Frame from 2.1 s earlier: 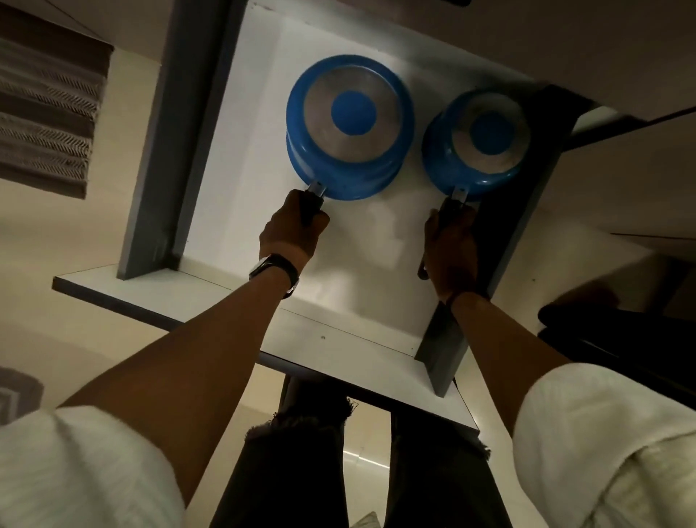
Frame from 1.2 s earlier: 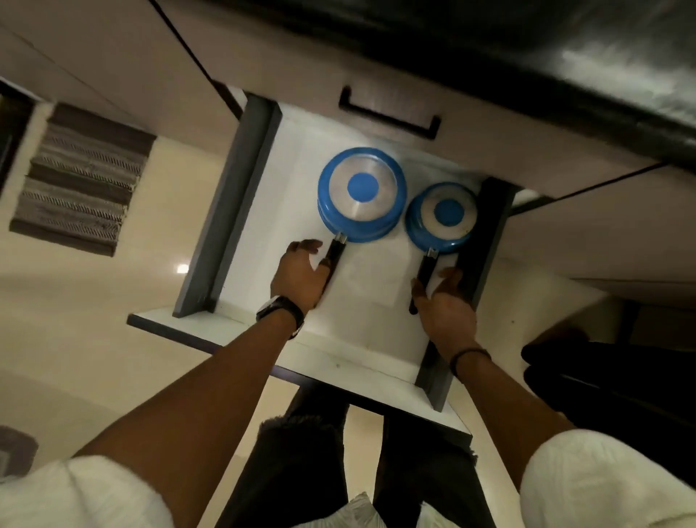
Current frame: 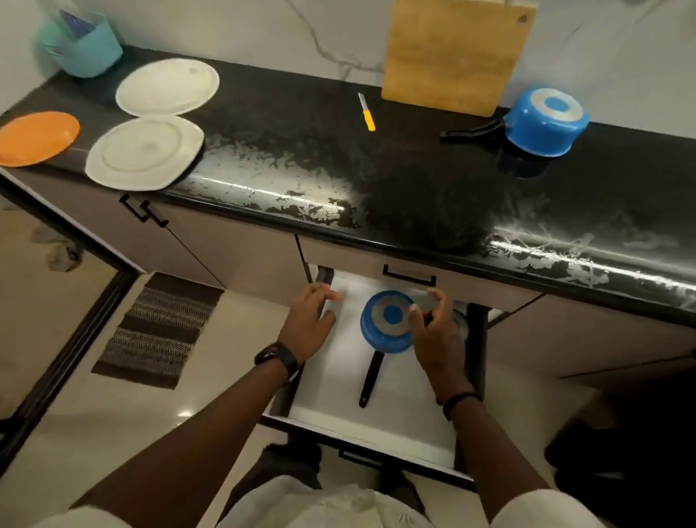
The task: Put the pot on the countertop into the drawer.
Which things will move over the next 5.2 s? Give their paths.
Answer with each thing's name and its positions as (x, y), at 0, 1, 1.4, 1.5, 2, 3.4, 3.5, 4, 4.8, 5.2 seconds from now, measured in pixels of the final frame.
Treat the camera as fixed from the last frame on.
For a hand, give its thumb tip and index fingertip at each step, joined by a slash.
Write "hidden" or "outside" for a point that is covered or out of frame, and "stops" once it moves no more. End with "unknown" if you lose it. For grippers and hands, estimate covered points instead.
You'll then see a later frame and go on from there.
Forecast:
medium blue saucepan: (545, 122) (534, 117) (515, 111) (495, 117) (401, 281) (328, 385) (328, 385) (328, 385) (328, 385) hidden
middle drawer with black handle: (381, 370) (381, 370) (381, 370) (381, 370) (381, 370) (381, 370) (383, 370) (387, 347) (402, 301) (395, 298)
left hand: (330, 310)/(339, 297) (358, 203)/(352, 198) (358, 198)/(354, 194) (359, 194)/(356, 191) (342, 198)/(349, 205) (308, 403)/(303, 393) (309, 416)/(306, 407) (318, 376)/(313, 378) (335, 292)/(339, 293) (338, 285)/(342, 284)
right hand: (415, 303)/(428, 291) (477, 128)/(483, 141) (472, 141)/(472, 140) (460, 160)/(460, 156) (398, 359)/(395, 358) (376, 419)/(379, 418) (379, 438)/(384, 439) (391, 398)/(392, 398) (430, 318)/(424, 317) (415, 312)/(434, 306)

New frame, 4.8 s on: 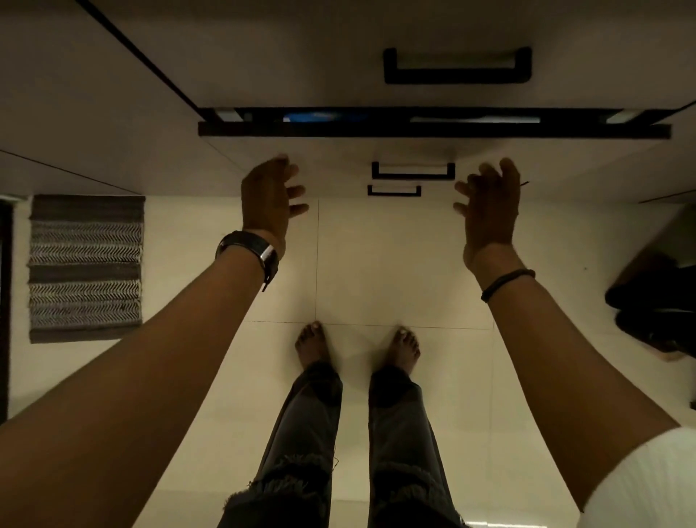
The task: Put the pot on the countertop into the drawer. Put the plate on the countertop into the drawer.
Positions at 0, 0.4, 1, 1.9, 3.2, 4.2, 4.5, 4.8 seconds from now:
bottom drawer with black handle: (394, 189) (394, 189) (394, 189) (395, 194) (389, 269) (384, 240) stops
left hand: (285, 158)/(295, 157) (286, 140)/(295, 134) (339, 222)/(333, 194) (322, 232)/(308, 194) (305, 411)/(300, 367) outside outside outside
right hand: (501, 161)/(480, 160) (468, 155)/(499, 131) (402, 240)/(410, 214) (386, 243)/(389, 226) (418, 410)/(440, 364) outside unknown

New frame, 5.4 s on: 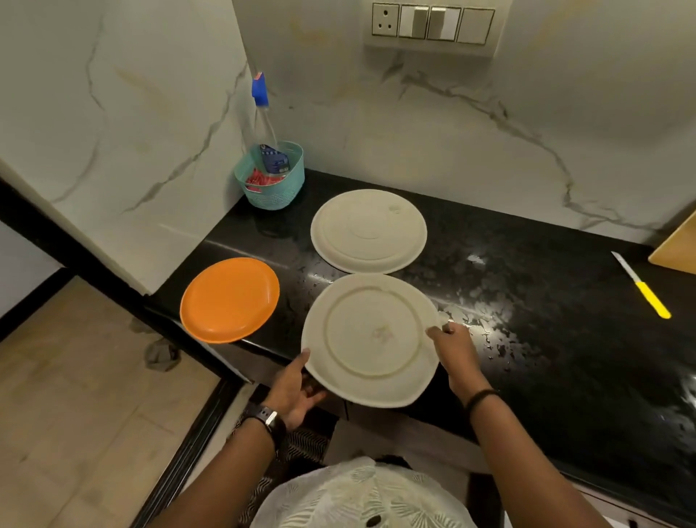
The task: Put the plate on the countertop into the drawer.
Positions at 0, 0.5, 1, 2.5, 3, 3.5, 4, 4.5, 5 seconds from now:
white rounded-square plate: (371, 337) (405, 378) outside outside outside outside outside stops
left hand: (311, 356)/(315, 359) (324, 383)/(334, 378) outside outside outside outside outside outside outside/(361, 523)
right hand: (427, 333)/(431, 335) (483, 408)/(474, 402) outside outside unknown

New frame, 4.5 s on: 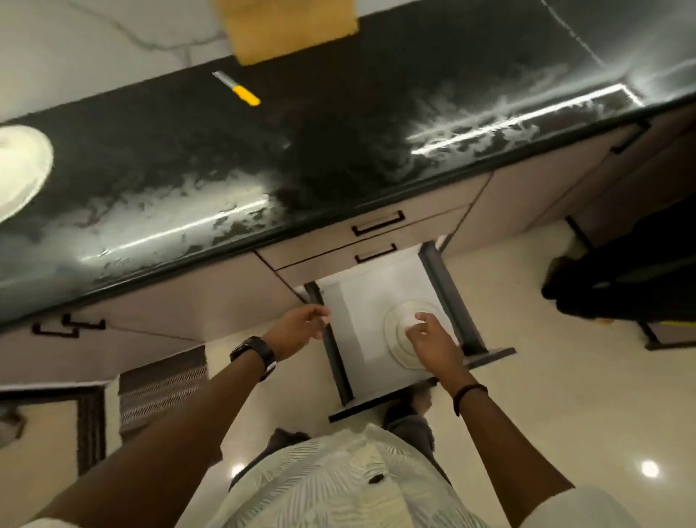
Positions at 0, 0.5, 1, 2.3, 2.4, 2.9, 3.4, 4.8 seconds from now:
orange plate: outside outside outside outside outside (189, 339) (365, 335) (404, 288)
left hand: (325, 320)/(331, 316) (9, 415)/(16, 407) outside outside outside (118, 346)/(135, 334) (314, 323)/(323, 316) (384, 294)/(377, 290)
right hand: (410, 328)/(414, 317) (122, 360)/(121, 349) outside outside outside (233, 341)/(237, 327) (402, 357)/(410, 355) (414, 299)/(422, 295)

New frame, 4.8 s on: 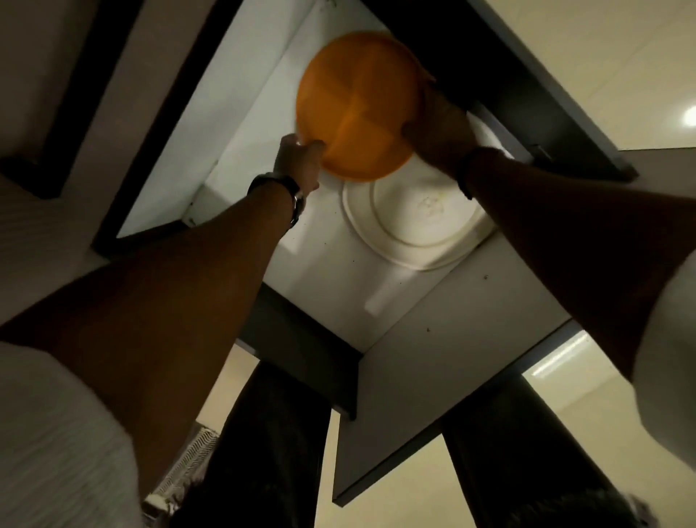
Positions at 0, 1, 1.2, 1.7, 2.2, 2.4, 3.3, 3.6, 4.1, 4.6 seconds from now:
orange plate: (362, 106) (353, 126) stops

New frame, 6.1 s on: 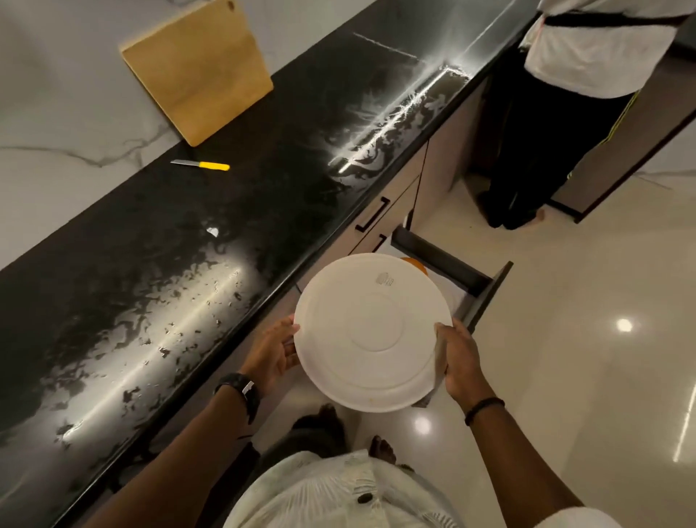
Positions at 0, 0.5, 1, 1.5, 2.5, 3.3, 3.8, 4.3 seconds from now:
bottom drawer with black handle: (440, 288) (440, 288) (440, 288) (440, 288) (415, 308) (390, 286) (378, 271) (372, 271)
white round plate: (373, 332) (418, 280) (430, 289) (408, 307) (405, 319) (405, 319) hidden hidden
left hand: (298, 329)/(305, 321) (360, 290)/(360, 287) (395, 321)/(393, 321) (400, 333)/(400, 338) (444, 351)/(444, 364) (414, 328)/(403, 337) (372, 321)/(355, 314) (364, 326)/(340, 319)
right hand: (437, 326)/(437, 314) (475, 284)/(473, 281) (451, 271)/(451, 274) (411, 289)/(415, 281) (467, 325)/(465, 326) (430, 308)/(424, 297) (394, 284)/(393, 265) (378, 280)/(375, 261)

